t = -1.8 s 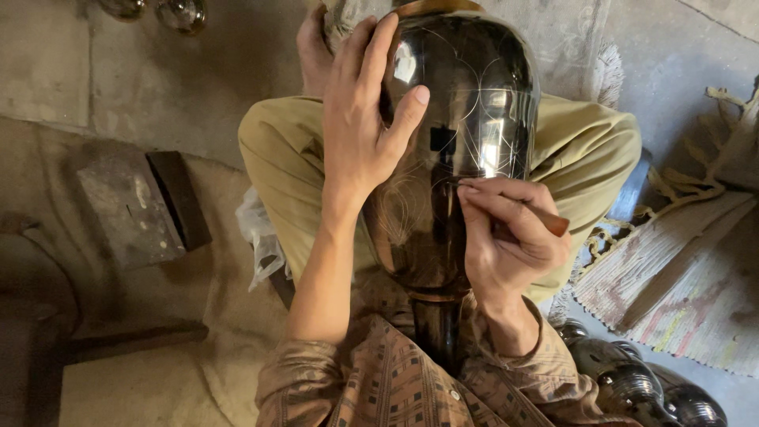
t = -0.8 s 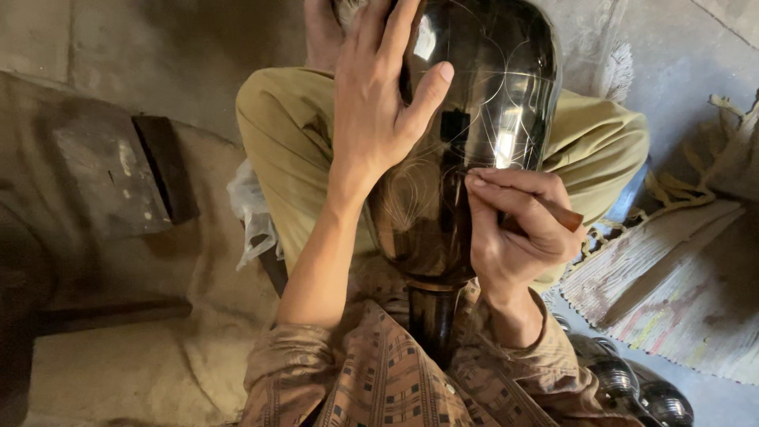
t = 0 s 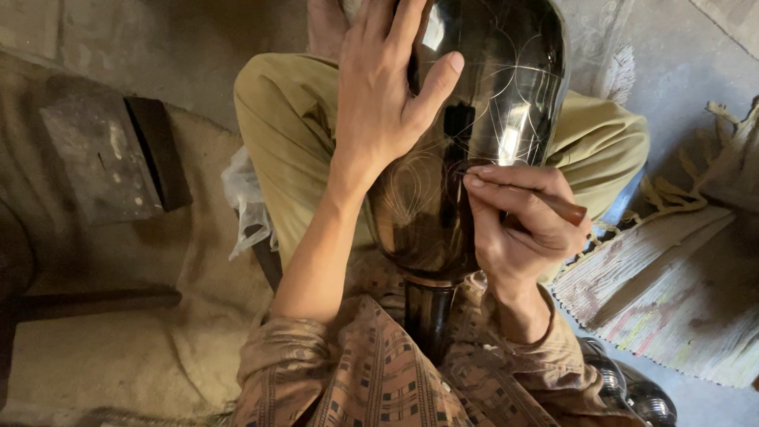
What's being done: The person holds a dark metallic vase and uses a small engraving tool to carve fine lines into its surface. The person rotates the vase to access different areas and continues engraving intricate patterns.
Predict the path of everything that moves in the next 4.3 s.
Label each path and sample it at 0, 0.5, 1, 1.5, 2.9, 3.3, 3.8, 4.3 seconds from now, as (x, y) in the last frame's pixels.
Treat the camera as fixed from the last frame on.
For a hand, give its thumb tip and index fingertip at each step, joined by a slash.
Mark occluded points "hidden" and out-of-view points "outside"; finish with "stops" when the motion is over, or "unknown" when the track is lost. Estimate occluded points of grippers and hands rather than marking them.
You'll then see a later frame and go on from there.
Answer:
left hand: (456, 62)/outside (456, 62)/outside (452, 63)/outside (453, 65)/(422, 6) (448, 69)/(424, 17) (447, 71)/(425, 22) (445, 72)/(421, 22) (445, 72)/(418, 24)
right hand: (471, 179)/(477, 185) (470, 180)/(475, 185) (477, 189)/(477, 194) (481, 194)/(475, 200) (487, 205)/(478, 213) (490, 209)/(481, 217) (497, 214)/(487, 223) (500, 218)/(490, 228)

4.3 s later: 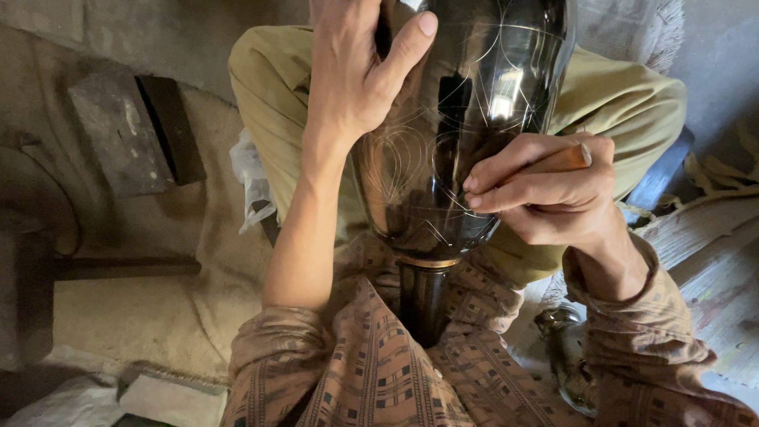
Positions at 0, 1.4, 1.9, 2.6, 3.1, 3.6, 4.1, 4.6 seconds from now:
dark metallic vase with engraved lines: (452, 110) (453, 113) (452, 113) (465, 109) stops
wooden-handled engraving tool: (534, 171) (537, 175) (539, 177) (615, 106) (611, 99) (613, 103) (607, 107) (611, 113)
right hand: (495, 192)/(482, 203) (499, 198)/(488, 209) (502, 206)/(493, 213) (556, 129)/(571, 121) (552, 130)/(557, 122) (548, 128)/(551, 129) (544, 131)/(546, 132) (549, 133)/(552, 139)

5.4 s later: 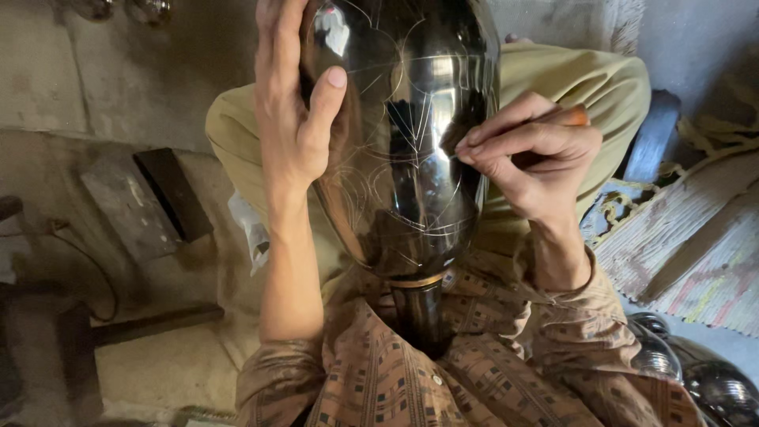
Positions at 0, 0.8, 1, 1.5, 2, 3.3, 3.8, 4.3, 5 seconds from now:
wooden-handled engraving tool: (528, 133) (531, 134) (532, 136) (530, 135) (533, 143) (525, 185) (522, 198) (521, 208) (517, 218)
right hand: (473, 146)/(479, 151) (475, 151)/(480, 154) (479, 149)/(482, 157) (473, 149)/(479, 153) (480, 154)/(486, 160) (478, 177)/(489, 181) (474, 186)/(485, 193) (471, 196)/(481, 202) (469, 204)/(480, 210)

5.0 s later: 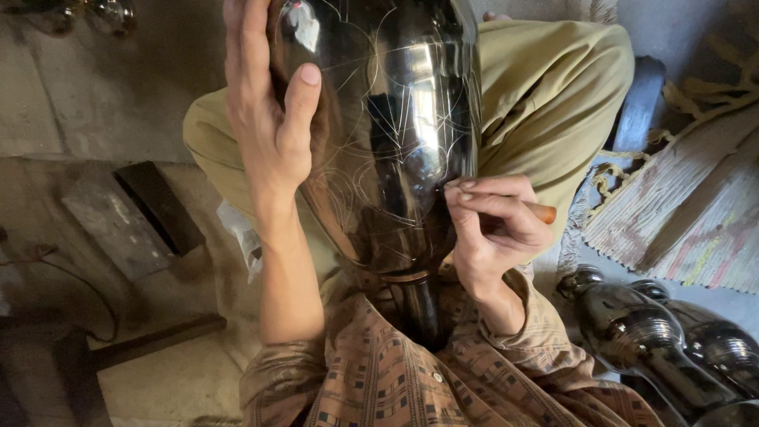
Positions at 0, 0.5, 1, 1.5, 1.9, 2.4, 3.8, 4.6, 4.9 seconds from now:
dark metallic vase with engraved lines: (383, 130) (384, 129) (383, 131) (382, 129) (381, 129) (381, 129) (368, 139) stops
wooden-handled engraving tool: (504, 202) (503, 206) (500, 212) (496, 218) (493, 219) (484, 228) (474, 176) (469, 182) (464, 182)
left hand: (312, 71)/(260, 6) (310, 69)/(257, 4) (309, 70)/(257, 4) (314, 69)/(258, 7) (311, 71)/(256, 10) (312, 69)/(255, 9) (307, 72)/(246, 2) stops
right hand: (454, 192)/(465, 198) (450, 194)/(463, 202) (447, 204)/(460, 210) (443, 203)/(453, 214) (440, 208)/(453, 214) (430, 216)/(441, 224) (420, 169)/(431, 167) (415, 169)/(424, 172) (407, 174)/(418, 172)

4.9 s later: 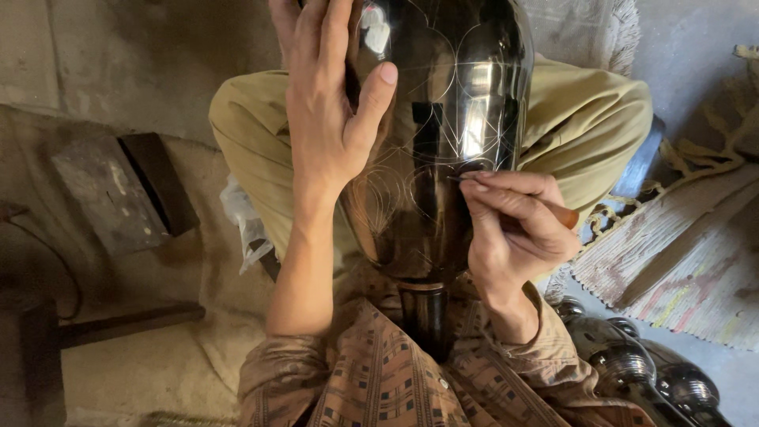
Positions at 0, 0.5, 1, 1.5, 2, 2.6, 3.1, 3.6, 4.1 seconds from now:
wooden-handled engraving tool: (524, 199) (521, 198) (516, 195) (513, 195) (512, 192) (510, 194) (508, 194) (509, 195) (512, 199)
left hand: (391, 75)/outside (393, 69)/outside (389, 71)/outside (386, 69)/outside (385, 71)/(336, 0) (387, 68)/outside (379, 74)/outside stops
right hand: (466, 183)/(481, 183) (465, 182)/(476, 187) (461, 187)/(470, 189) (459, 191)/(465, 192) (462, 197)/(465, 195) (458, 195)/(462, 196) (456, 199)/(461, 202) (458, 203)/(464, 207) (466, 211)/(468, 217)

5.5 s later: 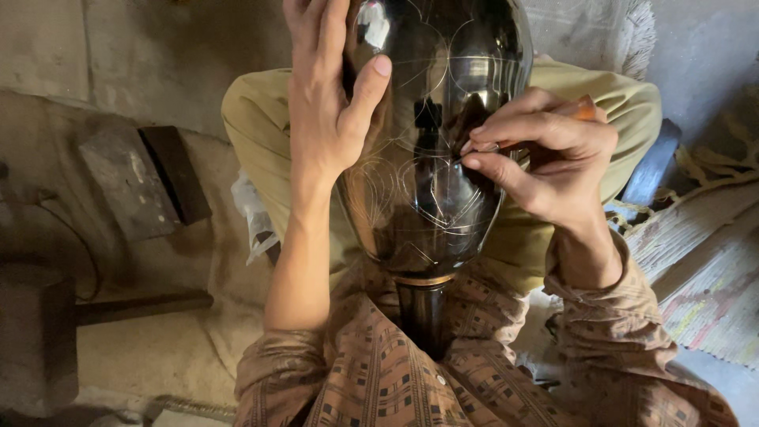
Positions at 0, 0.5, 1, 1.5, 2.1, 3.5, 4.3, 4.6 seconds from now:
wooden-handled engraving tool: (531, 134) (531, 132) (537, 138) (545, 150) (548, 169) (542, 197) (540, 204) (539, 208)
right hand: (473, 151)/(484, 138) (478, 153)/(480, 159) (485, 155)/(489, 164) (490, 160)/(497, 167) (493, 172)/(502, 179) (489, 191)/(501, 198) (489, 190)/(500, 200) (486, 196)/(497, 207)

